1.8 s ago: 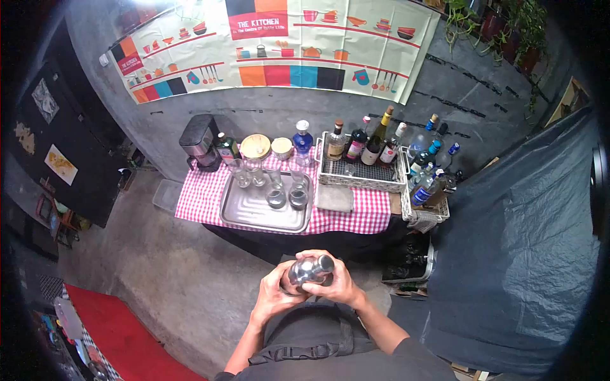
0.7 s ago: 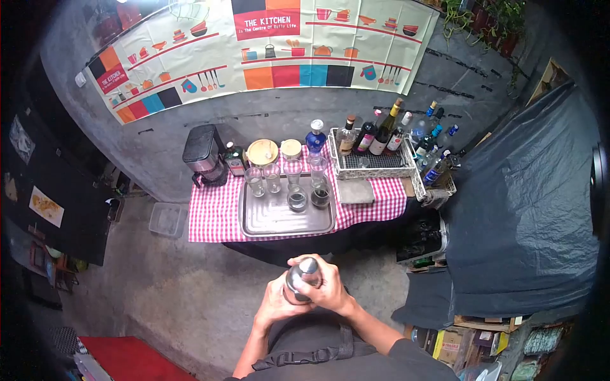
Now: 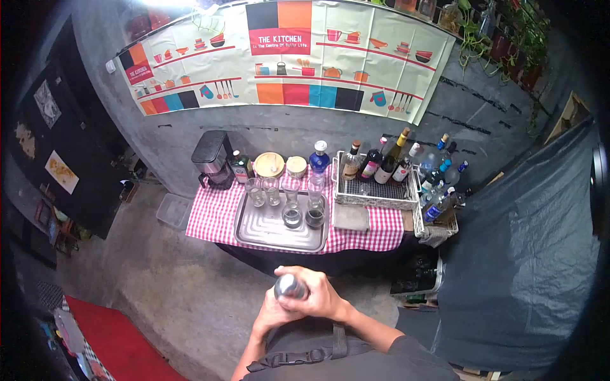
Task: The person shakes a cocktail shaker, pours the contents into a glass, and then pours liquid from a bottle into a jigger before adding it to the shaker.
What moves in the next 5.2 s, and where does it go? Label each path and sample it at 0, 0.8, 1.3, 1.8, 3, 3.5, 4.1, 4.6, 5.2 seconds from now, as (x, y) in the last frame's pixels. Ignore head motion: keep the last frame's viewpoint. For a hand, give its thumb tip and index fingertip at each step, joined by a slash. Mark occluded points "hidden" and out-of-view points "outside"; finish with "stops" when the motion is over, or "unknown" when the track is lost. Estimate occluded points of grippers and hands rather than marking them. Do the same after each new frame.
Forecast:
stainless steel cocktail shaker: (291, 288) (337, 276) (344, 288) (299, 287) (256, 285) (249, 294) (276, 284) (298, 277) (308, 275)
left hand: (305, 311)/(299, 291) (346, 294)/(333, 273) (348, 297)/(335, 272) (314, 306)/(302, 278) (257, 303)/(259, 274) (261, 305)/(264, 279) (279, 298)/(275, 266) (307, 298)/(304, 269) (312, 289)/(305, 262)
right hand: (284, 302)/(283, 274) (341, 284)/(333, 260) (345, 301)/(338, 273) (298, 296)/(291, 269) (255, 294)/(261, 266) (239, 303)/(245, 272) (271, 298)/(276, 265) (296, 286)/(294, 254) (310, 290)/(307, 255)

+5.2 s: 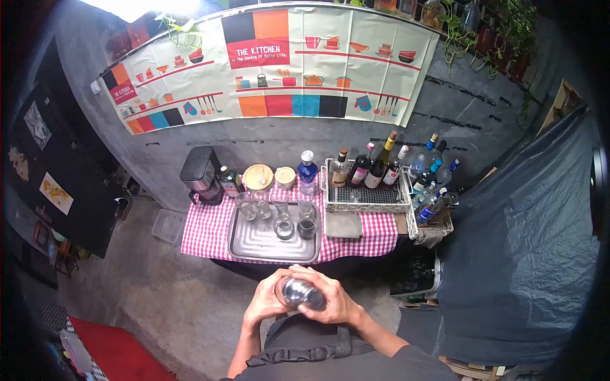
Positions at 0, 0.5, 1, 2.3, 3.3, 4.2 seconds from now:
left hand: (304, 304)/(296, 278) (305, 315)/(303, 288) (297, 312)/(293, 285) (314, 313)/(310, 282) (315, 313)/(311, 281) (307, 307)/(303, 281)
right hand: (301, 308)/(295, 274) (297, 295)/(295, 271) (296, 303)/(293, 272) (299, 291)/(298, 266) (301, 309)/(300, 277) (300, 298)/(304, 271)

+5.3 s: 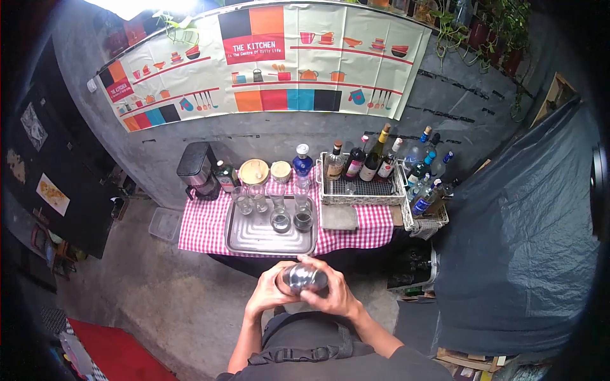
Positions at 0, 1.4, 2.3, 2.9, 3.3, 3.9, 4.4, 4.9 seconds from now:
stainless steel cocktail shaker: (301, 279) (299, 278) (296, 284) (295, 291) (295, 289) (297, 283) (297, 284) (297, 278)
right hand: (303, 292)/(305, 259) (302, 287)/(302, 258) (297, 295)/(296, 261) (296, 303)/(294, 269) (297, 299)/(295, 266) (300, 292)/(300, 263) stops

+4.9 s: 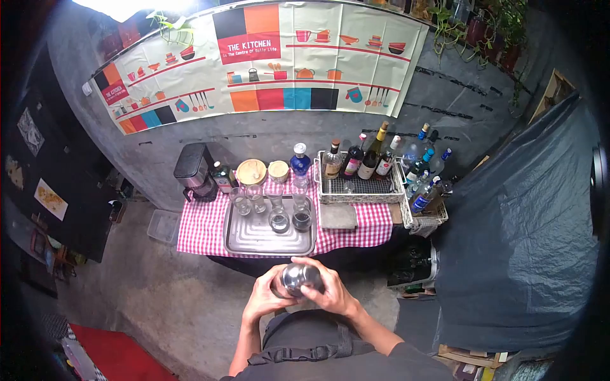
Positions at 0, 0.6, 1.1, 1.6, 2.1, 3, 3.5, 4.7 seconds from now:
stainless steel cocktail shaker: (297, 279) (293, 283) (288, 276) (273, 290) (286, 277) (311, 280) (313, 280) (292, 281)
left hand: (300, 300)/(291, 270) (306, 306)/(301, 277) (301, 305)/(295, 274) (283, 306)/(279, 270) (289, 302)/(286, 270) (323, 297)/(314, 267) (324, 300)/(315, 270) (307, 302)/(299, 271)
right hand: (299, 291)/(299, 262) (291, 292)/(293, 260) (288, 284)/(288, 258) (269, 301)/(269, 270) (287, 283)/(287, 259) (309, 296)/(302, 263) (315, 295)/(306, 263) (288, 297)/(283, 265)

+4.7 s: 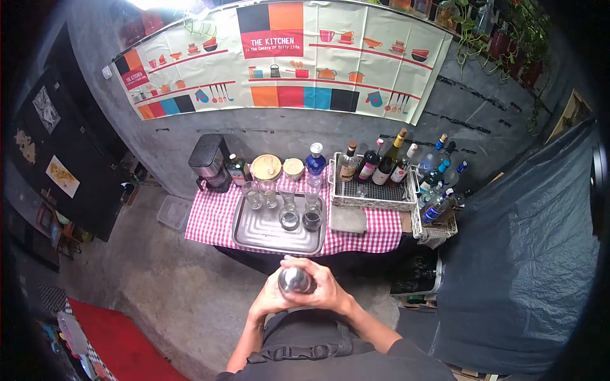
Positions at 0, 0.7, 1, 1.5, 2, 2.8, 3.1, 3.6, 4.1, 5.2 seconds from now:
stainless steel cocktail shaker: (295, 280) (311, 279) (302, 286) (304, 279) (305, 277) (301, 288) (305, 280) (301, 288) (305, 280) (298, 281)
right hand: (288, 295)/(287, 263) (305, 292)/(310, 258) (298, 303)/(300, 270) (305, 290)/(309, 260) (299, 285)/(304, 259) (295, 307)/(297, 271) (299, 294)/(305, 261) (299, 304)/(300, 272) (300, 294)/(304, 261) (295, 296)/(295, 263)

